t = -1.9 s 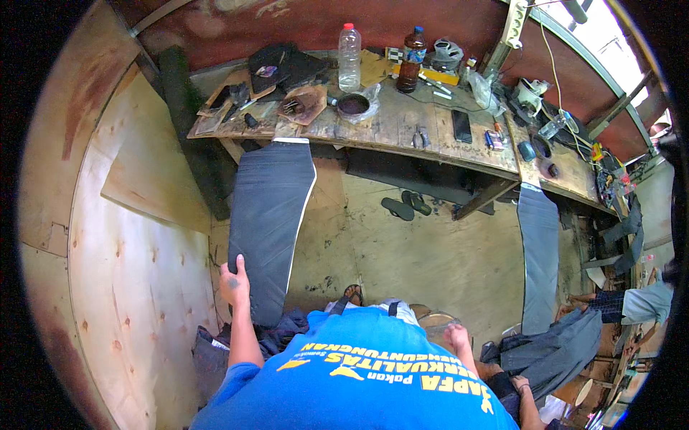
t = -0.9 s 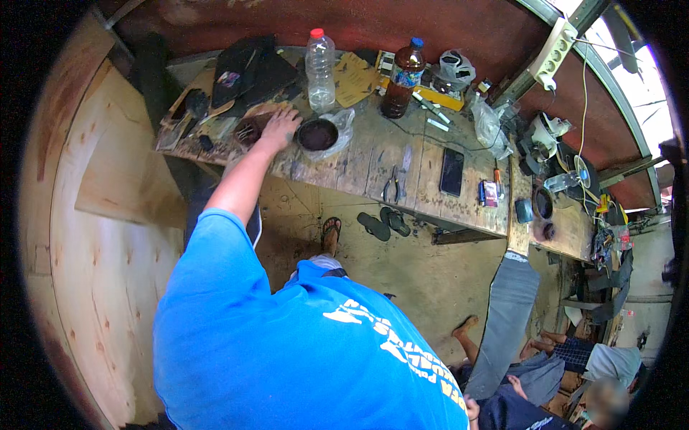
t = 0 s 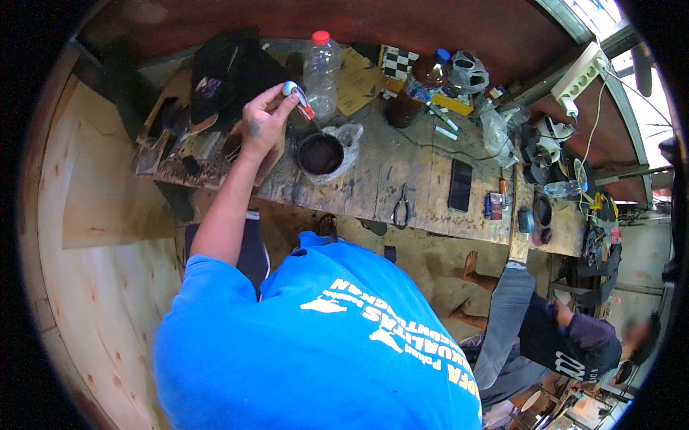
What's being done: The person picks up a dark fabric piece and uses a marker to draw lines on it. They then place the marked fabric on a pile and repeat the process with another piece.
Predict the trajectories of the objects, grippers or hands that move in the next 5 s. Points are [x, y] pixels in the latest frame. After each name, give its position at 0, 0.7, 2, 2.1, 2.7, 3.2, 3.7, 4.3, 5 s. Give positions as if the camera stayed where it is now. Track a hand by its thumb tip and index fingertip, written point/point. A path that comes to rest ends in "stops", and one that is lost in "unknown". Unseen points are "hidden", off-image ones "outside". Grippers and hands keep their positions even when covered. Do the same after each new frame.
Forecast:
large dark fabric-covered board with white end: [250, 249] [250, 249] [235, 292] [234, 290] [239, 288] stops
screwdriver with red and black handle: [301, 104] [356, 296] [247, 211] [245, 207] [235, 197] [240, 198] [239, 209] stops
left hand: [295, 97]/[293, 87] [355, 301]/[353, 288] [203, 343]/[208, 350] stops
right hand: [413, 312]/[410, 313] [386, 291]/[362, 302] [246, 214]/[249, 203] [244, 211]/[247, 201] [244, 198]/[242, 191] [236, 201]/[241, 200] [250, 206]/[252, 203] [244, 204]/[246, 198] [250, 210]/[250, 206]

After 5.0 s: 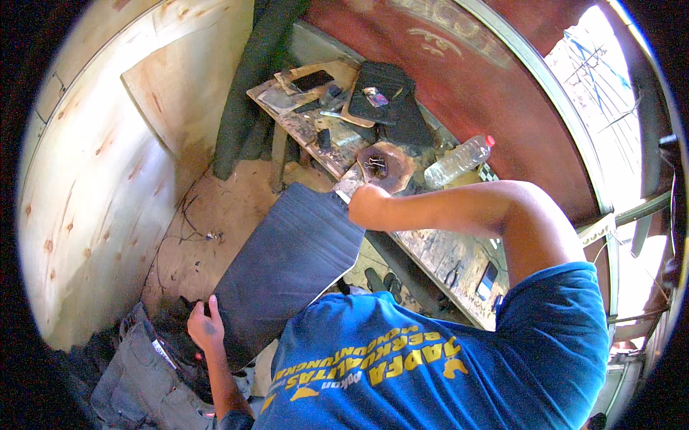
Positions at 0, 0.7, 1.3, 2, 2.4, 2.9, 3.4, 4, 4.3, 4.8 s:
large dark fabric-covered board with white end: [285, 267] [290, 264] [289, 263] [261, 267] stops
screwdriver with red and black handle: [359, 202] [361, 202] [360, 197] [350, 191] [373, 190] [400, 189] [403, 193] [385, 215] [369, 214] [367, 216]
left hand: [211, 297]/[205, 309] [212, 296]/[206, 311] [211, 296]/[206, 310] [330, 231]/[324, 210] [338, 219]/[340, 213] [344, 213]/[346, 206] [347, 212]/[348, 203] [355, 206]/[349, 200] [355, 206]/[351, 202] [368, 199]/[362, 203]
right hand: [372, 211]/[372, 208] [376, 206]/[374, 199] [362, 205]/[360, 191] [351, 206]/[356, 189] [360, 209]/[353, 189] [400, 191]/[402, 183] [402, 194]/[401, 186] [378, 204]/[381, 206] [368, 221]/[370, 221] [361, 225]/[359, 218]

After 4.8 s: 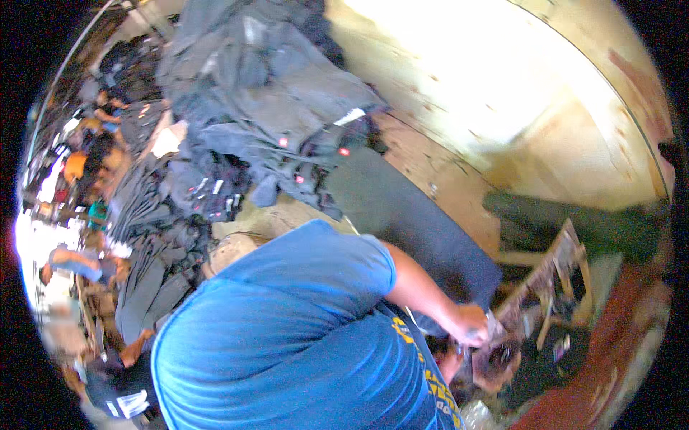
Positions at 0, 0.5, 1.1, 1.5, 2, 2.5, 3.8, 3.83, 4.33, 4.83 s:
large dark fabric-covered board with white end: [420, 236] [420, 236] [410, 232] [410, 235] [411, 233] [418, 240] [396, 236] [398, 238] [396, 231] [394, 228]
screwdriver with red and black handle: [464, 342] [471, 338] [367, 164] [373, 165] [378, 163] [375, 173] [356, 162] [360, 161] stops
left hand: [477, 345]/[473, 339] [327, 180]/[336, 176] [353, 179]/[361, 180] [354, 180]/[361, 184] [356, 184]/[363, 183] [357, 184]/[363, 184] [363, 179]/[372, 168] [365, 178]/[372, 168] [370, 180]/[373, 173] [368, 182]/[375, 174]
right hand: [450, 337]/[456, 335] [490, 325]/[483, 311] [370, 153]/[382, 152] [378, 154]/[388, 155] [381, 149]/[393, 151] [377, 180]/[385, 184] [358, 154]/[357, 136] [360, 153]/[362, 135] [366, 154]/[374, 136] [361, 148]/[369, 136]

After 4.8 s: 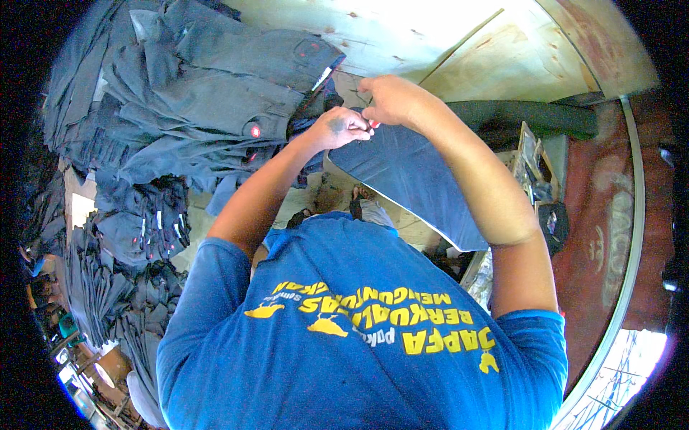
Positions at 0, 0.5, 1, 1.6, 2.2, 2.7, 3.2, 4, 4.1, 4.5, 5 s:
large dark fabric-covered board with white end: [412, 177] [410, 178] [412, 175] [418, 179] [476, 231] [482, 305] [408, 345] [269, 408] [267, 413] [273, 419] [273, 419]
screwdriver with red and black handle: [374, 123] [375, 126] [408, 136] [418, 239] [466, 284] [448, 345] [360, 368] [201, 358] [193, 367] [202, 394] [336, 360]
left hand: [363, 142]/[366, 131] [362, 143]/[358, 132] [361, 144]/[355, 139] [300, 136]/[299, 145] [337, 128]/[342, 141] [459, 200]/[452, 200] [459, 246]/[448, 255] [325, 324]/[320, 317] [347, 302]/[340, 295] [384, 268]/[375, 265] [447, 196]/[441, 195]
right hand: [368, 111]/[368, 95] [376, 127]/[364, 96] [417, 142]/[424, 146] [447, 228]/[435, 224] [480, 270]/[474, 273] [464, 342]/[452, 341] [374, 374]/[371, 369] [215, 368]/[214, 373] [206, 375]/[207, 380] [200, 387]/[195, 393] [335, 356]/[339, 362]

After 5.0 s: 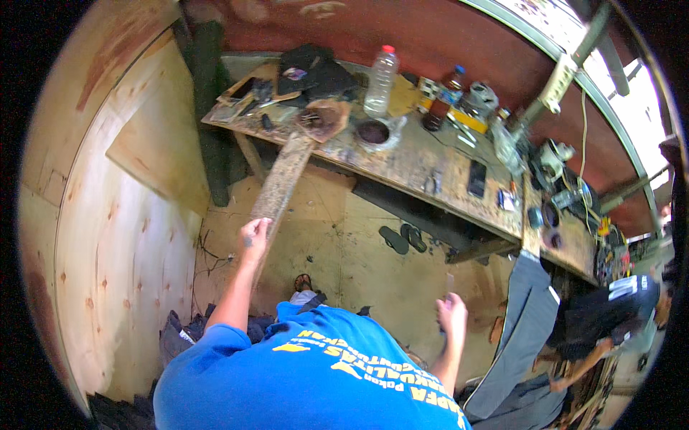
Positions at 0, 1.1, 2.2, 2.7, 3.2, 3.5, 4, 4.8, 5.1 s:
screwdriver with red and black handle: [447, 304] [296, 76] [293, 111] [301, 77] [303, 113] [346, 155] [406, 253] [462, 386] [457, 400]
small colorful packet: [294, 74] [290, 71] [335, 76] stops
black fabric-covered wooden board: [301, 70] [301, 70] [299, 72] [291, 50] [238, 136] [261, 144] [355, 167] [483, 306] [493, 323]
left hand: [266, 221]/[268, 223] [234, 247]/[236, 260] [233, 254]/[235, 267] [221, 233]/[227, 248] [198, 141]/[212, 139] [219, 137]/[235, 135] [331, 144]/[337, 142] [501, 270]/[500, 275] [509, 292]/[509, 297]
right hand: [441, 306]/[450, 300] [294, 84]/[302, 72] [294, 86]/[294, 97] [293, 62]/[294, 73] [289, 122]/[291, 131] [323, 155]/[330, 158] [395, 232]/[395, 245] [467, 374]/[465, 366] [477, 390]/[458, 391]

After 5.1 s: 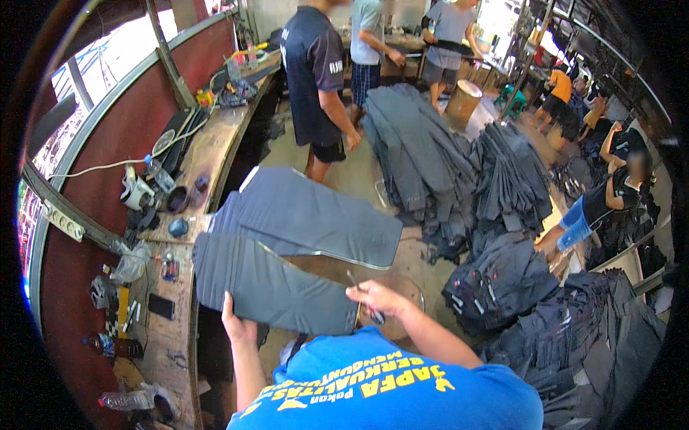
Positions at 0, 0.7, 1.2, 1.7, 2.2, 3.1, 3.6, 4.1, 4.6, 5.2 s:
screwdriver with red and black handle: [368, 304] [327, 310] hidden hidden hidden hidden [160, 400] [157, 397] [151, 413] [152, 429]
black fabric-covered wooden board: [271, 285] [232, 331] [198, 366] [184, 353] [167, 342] outside [142, 422] [134, 409] outside outside
left hand: [225, 294]/[236, 281] [198, 352]/[203, 336] [174, 385]/[179, 370] [160, 366]/[162, 352] [187, 363]/[187, 351] outside/[173, 429] outside unknown
right hand: [348, 289]/[358, 304] [295, 321]/[306, 320] [252, 364]/[259, 355] [244, 364]/[250, 357] [244, 355]/[255, 353] [192, 424]/[194, 421] [174, 417]/[176, 415] [167, 411]/[168, 409] [160, 427]/[164, 424] outside

